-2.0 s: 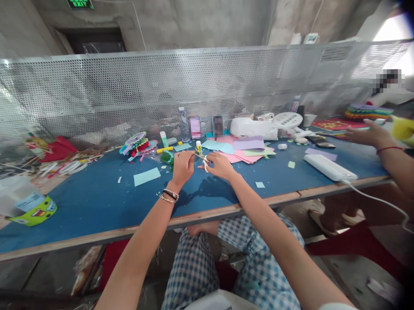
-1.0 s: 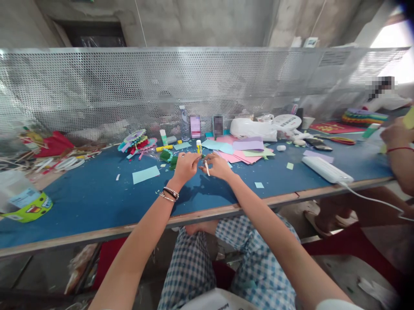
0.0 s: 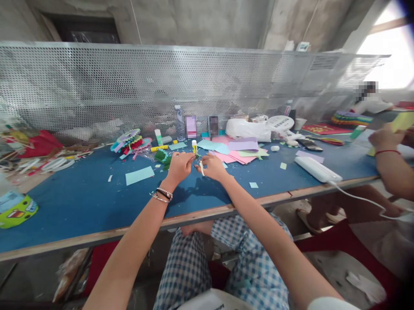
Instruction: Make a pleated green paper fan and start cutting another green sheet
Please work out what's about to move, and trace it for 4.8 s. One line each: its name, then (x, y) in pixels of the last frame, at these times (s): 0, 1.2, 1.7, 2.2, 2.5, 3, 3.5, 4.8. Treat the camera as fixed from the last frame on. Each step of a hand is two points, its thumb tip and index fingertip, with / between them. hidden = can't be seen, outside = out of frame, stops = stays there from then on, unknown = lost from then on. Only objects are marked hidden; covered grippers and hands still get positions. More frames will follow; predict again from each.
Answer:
pleated green paper: (193, 161) (189, 156) (187, 147) (193, 185) (186, 194) (203, 214) (208, 255) (221, 232)
white-handled scissors: (201, 165) (212, 158) stops
left hand: (193, 158)/(195, 159) (188, 154)/(193, 150) (192, 157)/(199, 156) (192, 200)/(200, 196) (184, 213)/(193, 208) (192, 229)/(191, 222) (207, 236)/(213, 230) (217, 250)/(220, 227)
right hand: (196, 167)/(200, 170) (209, 164)/(215, 149) (219, 157)/(222, 152) (204, 154)/(206, 146) (194, 177)/(182, 172) (206, 220)/(199, 217) (213, 257)/(209, 261) (222, 246)/(214, 245)

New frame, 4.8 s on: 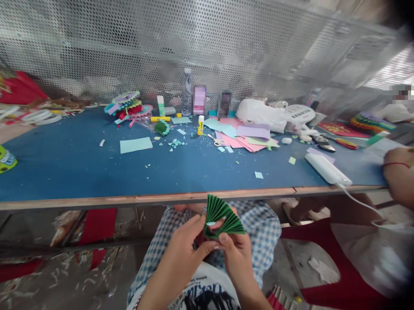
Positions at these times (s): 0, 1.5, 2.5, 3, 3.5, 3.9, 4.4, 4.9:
pleated green paper: (222, 219) (219, 222) (208, 248) (216, 238) (218, 237) (220, 231) (219, 231) (224, 234)
left hand: (216, 237)/(221, 214) (218, 239)/(223, 228) (210, 234)/(214, 218) (208, 249)/(210, 264) (220, 259)/(218, 226) (215, 237)/(214, 227) (214, 236)/(216, 227) (208, 230)/(214, 217)
right hand: (221, 233)/(211, 230) (231, 221)/(226, 219) (226, 277)/(218, 280) (225, 248)/(223, 243) (230, 236)/(229, 233) (230, 237)/(240, 230) (233, 234)/(232, 221) (236, 241)/(237, 235)

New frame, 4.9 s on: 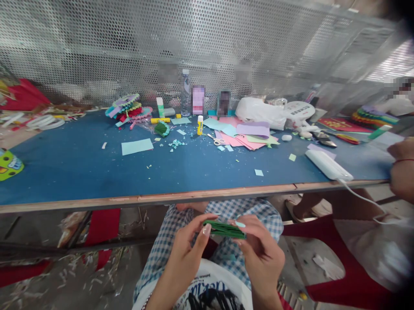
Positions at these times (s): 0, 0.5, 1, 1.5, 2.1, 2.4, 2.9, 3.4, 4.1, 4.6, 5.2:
pleated green paper: (224, 230) (221, 232) (210, 233) (208, 236) (220, 243) (222, 233) (222, 230) (223, 230) (223, 231) (225, 231) (219, 229)
left hand: (209, 226)/(214, 214) (209, 228)/(214, 211) (200, 224)/(210, 213) (204, 228)/(210, 220) (206, 240)/(214, 231) (214, 243)/(218, 230) (210, 236)/(217, 233) (211, 235)/(215, 235) (213, 235)/(216, 237) (215, 236)/(223, 240) (215, 234)/(215, 253)
right hand: (236, 236)/(237, 230) (233, 241)/(235, 237) (224, 251)/(219, 251) (225, 263)/(216, 264) (237, 254)/(234, 256) (234, 233)/(237, 228) (232, 231)/(235, 224) (233, 229)/(234, 222) (231, 231)/(233, 221) (234, 229)/(237, 225) (229, 226)/(226, 209)

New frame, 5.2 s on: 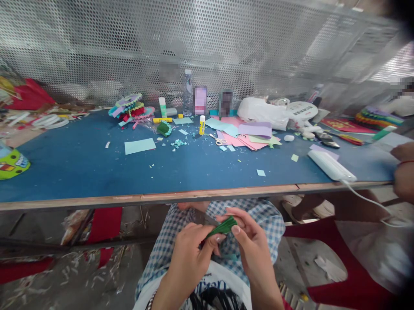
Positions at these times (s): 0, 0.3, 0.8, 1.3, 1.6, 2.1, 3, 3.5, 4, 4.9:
pleated green paper: (222, 228) (222, 228) (220, 226) (201, 175) (195, 163) (196, 161) (189, 157) (187, 159) (184, 161) (180, 161)
yellow glue stick with white tip: (202, 126) (202, 126) (202, 126) (202, 126) (202, 126) (202, 124) (204, 128) (197, 133) (197, 145) (191, 150)
left hand: (218, 233)/(218, 252) (219, 232)/(218, 255) (220, 229)/(221, 247) (200, 182)/(196, 172) (190, 160)/(190, 155) (191, 163)/(190, 161) (188, 159)/(182, 152) (188, 159)/(185, 155) (188, 160)/(185, 158) (188, 162)/(183, 160)
right hand: (231, 225)/(228, 209) (231, 222)/(224, 220) (234, 223)/(224, 211) (214, 170)/(211, 162) (203, 139)/(205, 133) (197, 127)/(204, 124) (203, 118)/(201, 121) (203, 118)/(199, 124) (198, 128)/(196, 136) (188, 137)/(189, 148)

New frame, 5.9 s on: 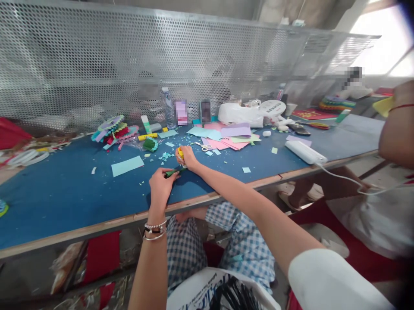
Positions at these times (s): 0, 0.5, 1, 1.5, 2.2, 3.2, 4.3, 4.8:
yellow glue stick with white tip: (181, 158) (186, 154) (188, 148) (177, 165) (178, 160) (189, 152) (187, 155) (197, 145)
left hand: (178, 172)/(173, 171) (178, 171)/(173, 170) (178, 172)/(174, 171) (177, 174)/(173, 173) (178, 175)/(174, 174) (179, 174)/(174, 173) (179, 174)/(175, 173) (169, 169)/(164, 169)
right hand: (178, 144)/(180, 155) (184, 142)/(186, 153) (194, 132)/(188, 143) (171, 154)/(173, 160) (173, 146)/(178, 160) (194, 135)/(194, 145) (184, 138)/(186, 150) (200, 131)/(200, 136)

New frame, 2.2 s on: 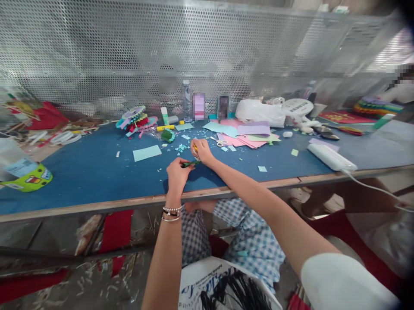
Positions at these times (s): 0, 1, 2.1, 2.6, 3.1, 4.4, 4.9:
pleated green paper: (190, 164) (195, 162) (194, 161) (189, 156) (190, 157) (183, 153) (183, 153)
yellow glue stick with white tip: (196, 151) (206, 144) (203, 147) (214, 139) (221, 125) (208, 137) (208, 137)
left hand: (194, 165)/(190, 164) (195, 164)/(190, 163) (195, 164)/(190, 163) (186, 158)/(181, 158) (187, 159)/(182, 158) (182, 158)/(175, 155) (181, 155)/(177, 153)
right hand: (192, 136)/(195, 151) (213, 128)/(212, 137) (202, 130)/(203, 143) (217, 125)/(218, 129) (218, 125)/(217, 127) (190, 152)/(190, 153) (190, 155)/(189, 154)

